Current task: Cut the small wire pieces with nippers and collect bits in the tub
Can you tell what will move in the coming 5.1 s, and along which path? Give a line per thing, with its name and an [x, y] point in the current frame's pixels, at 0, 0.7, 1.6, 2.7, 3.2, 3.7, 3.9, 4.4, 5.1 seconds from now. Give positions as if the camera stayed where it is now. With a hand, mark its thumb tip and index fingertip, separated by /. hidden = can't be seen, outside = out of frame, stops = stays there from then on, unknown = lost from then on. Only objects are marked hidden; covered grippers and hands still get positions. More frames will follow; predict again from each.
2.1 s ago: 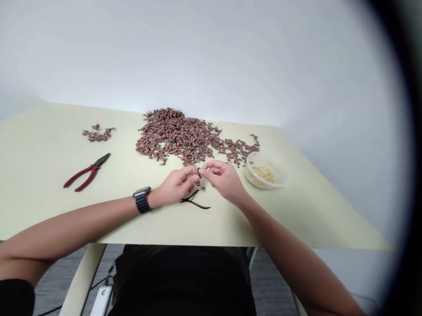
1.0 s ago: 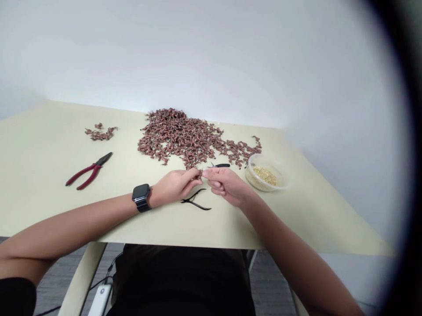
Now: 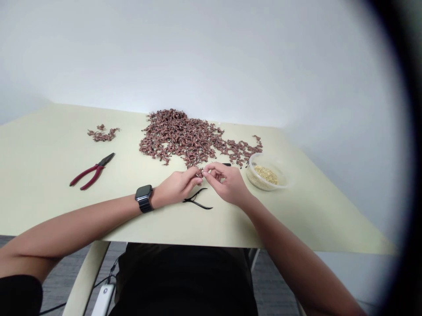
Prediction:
black-handled pliers with silver jaws: [226, 164] [226, 164] [202, 163] [204, 167] [208, 163] [203, 169] [203, 168] [201, 168] [200, 174]
small reddish beaded wire piece: [200, 174] [195, 167] [186, 165] [190, 168] [193, 163] stops
left hand: [200, 180]/[199, 181] [196, 164]/[198, 168] [200, 168]/[188, 170] [202, 171]/[189, 175] [189, 161]/[197, 165] [195, 166]/[197, 162] [196, 166]/[196, 161] [196, 167]/[196, 162] [193, 167]/[198, 159]
right hand: [206, 175]/[205, 175] [213, 174]/[223, 181] [210, 163]/[209, 164] [200, 173]/[205, 165] [208, 167]/[210, 176] [201, 175]/[204, 180] [201, 176]/[203, 180] [202, 176]/[202, 179] [201, 171]/[200, 184]

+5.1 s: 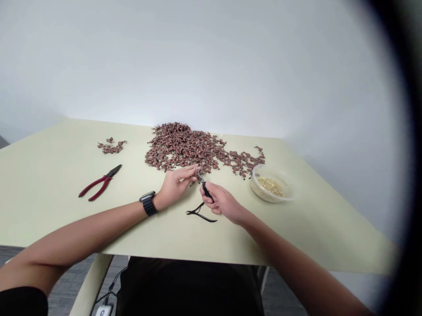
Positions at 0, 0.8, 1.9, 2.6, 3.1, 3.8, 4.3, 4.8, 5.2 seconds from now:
black-handled pliers with silver jaws: [204, 186] [209, 180] [212, 176] [210, 182] [209, 185] [210, 182] [208, 186] [212, 180] [210, 183]
left hand: [196, 178]/[201, 170] [199, 177]/[205, 177] [197, 175]/[202, 169] [199, 176]/[203, 180] [196, 180]/[201, 171] [199, 176]/[205, 179] [196, 180]/[201, 175] [199, 177]/[204, 177] [200, 178]/[204, 180]
right hand: [205, 182]/[203, 195] [208, 187]/[209, 185] [211, 179]/[211, 187] [208, 187]/[211, 185] [209, 181]/[207, 195] [209, 187]/[211, 185] [208, 182]/[208, 193] [209, 186]/[213, 186] [208, 187]/[211, 188]

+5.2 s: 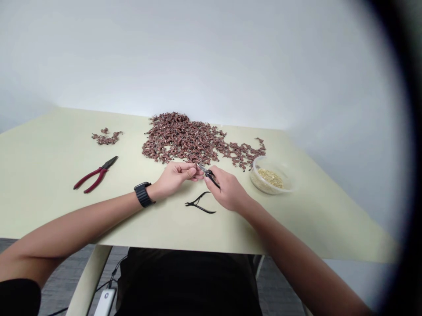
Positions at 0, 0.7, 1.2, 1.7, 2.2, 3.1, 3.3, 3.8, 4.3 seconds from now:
left hand: [199, 170]/[204, 172] [198, 168]/[203, 170] [198, 168]/[203, 172] [198, 172]/[202, 170] [197, 170]/[198, 164] [200, 171]/[198, 166] [199, 171]/[199, 163] [187, 169]/[199, 160] [199, 169]/[199, 161]

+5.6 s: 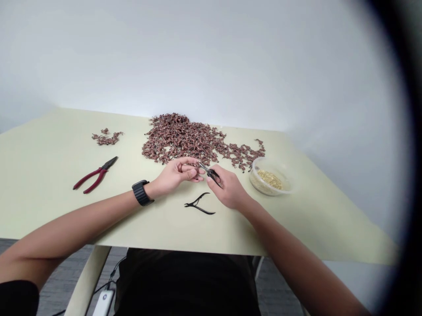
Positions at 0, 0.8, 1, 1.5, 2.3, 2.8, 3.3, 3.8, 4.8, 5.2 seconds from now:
black-handled pliers with silver jaws: [211, 173] [210, 174] [210, 174] [209, 177] [209, 176] [207, 179] [211, 173] [210, 175] [206, 181] [210, 173]
left hand: [198, 171]/[199, 163] [197, 171]/[199, 163] [198, 171]/[200, 163] [189, 173]/[199, 162] [197, 172]/[199, 164] [192, 172]/[197, 160] [197, 171]/[198, 162] [200, 172]/[200, 164] [187, 171]/[200, 166] [198, 170]/[198, 166]
right hand: [208, 179]/[211, 178] [208, 180]/[207, 178] [208, 180]/[208, 180] [210, 173]/[208, 187] [207, 181]/[208, 180] [208, 175]/[207, 186] [208, 179]/[212, 180] [208, 180]/[210, 181] [209, 178]/[207, 191] [208, 179]/[210, 179]

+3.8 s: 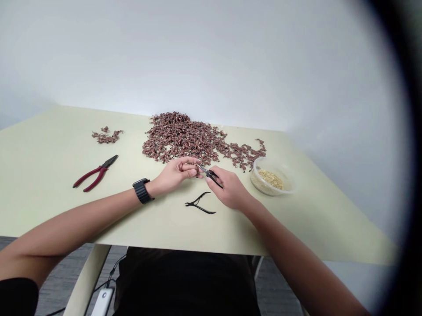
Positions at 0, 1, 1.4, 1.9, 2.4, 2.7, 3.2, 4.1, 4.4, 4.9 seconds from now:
left hand: [200, 171]/[201, 163] [188, 170]/[201, 165] [199, 169]/[199, 166] [197, 171]/[200, 169] [200, 172]/[199, 166] [200, 170]/[199, 165] [199, 170]/[198, 165] [199, 172]/[197, 163] [199, 170]/[196, 165] [199, 168]/[200, 178]
right hand: [208, 179]/[210, 180] [210, 177]/[208, 190] [209, 178]/[211, 178] [209, 180]/[208, 175] [207, 179]/[207, 180] [206, 178]/[205, 179] [207, 180]/[209, 179] [206, 175]/[206, 183] [209, 174]/[210, 180] [207, 180]/[209, 177]

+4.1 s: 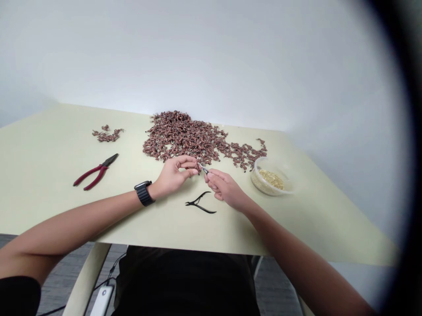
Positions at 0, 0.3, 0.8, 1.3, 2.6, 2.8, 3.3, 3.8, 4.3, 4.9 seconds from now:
left hand: [200, 171]/[198, 163] [200, 169]/[197, 164] [200, 168]/[201, 177] [201, 170]/[200, 179] [199, 170]/[202, 166] [195, 170]/[200, 160] [199, 168]/[200, 175] [199, 168]/[199, 177] [204, 171]/[204, 172] [189, 169]/[204, 161]

